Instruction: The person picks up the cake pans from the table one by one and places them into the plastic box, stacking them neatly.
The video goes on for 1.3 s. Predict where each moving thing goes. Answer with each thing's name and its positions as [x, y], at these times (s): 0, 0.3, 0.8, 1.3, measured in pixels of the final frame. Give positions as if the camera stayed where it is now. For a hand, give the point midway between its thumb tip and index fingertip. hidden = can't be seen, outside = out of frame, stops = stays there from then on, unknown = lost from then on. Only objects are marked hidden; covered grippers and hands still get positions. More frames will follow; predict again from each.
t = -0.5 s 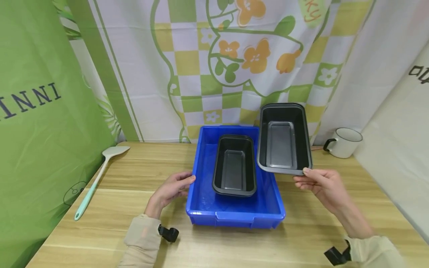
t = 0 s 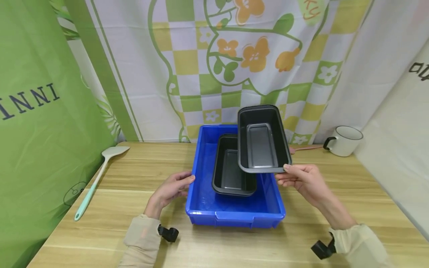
black rectangular cake pan: [263, 139] [249, 147] [240, 155] [237, 157]
right hand: [284, 170] [270, 171] [257, 173] [256, 179]

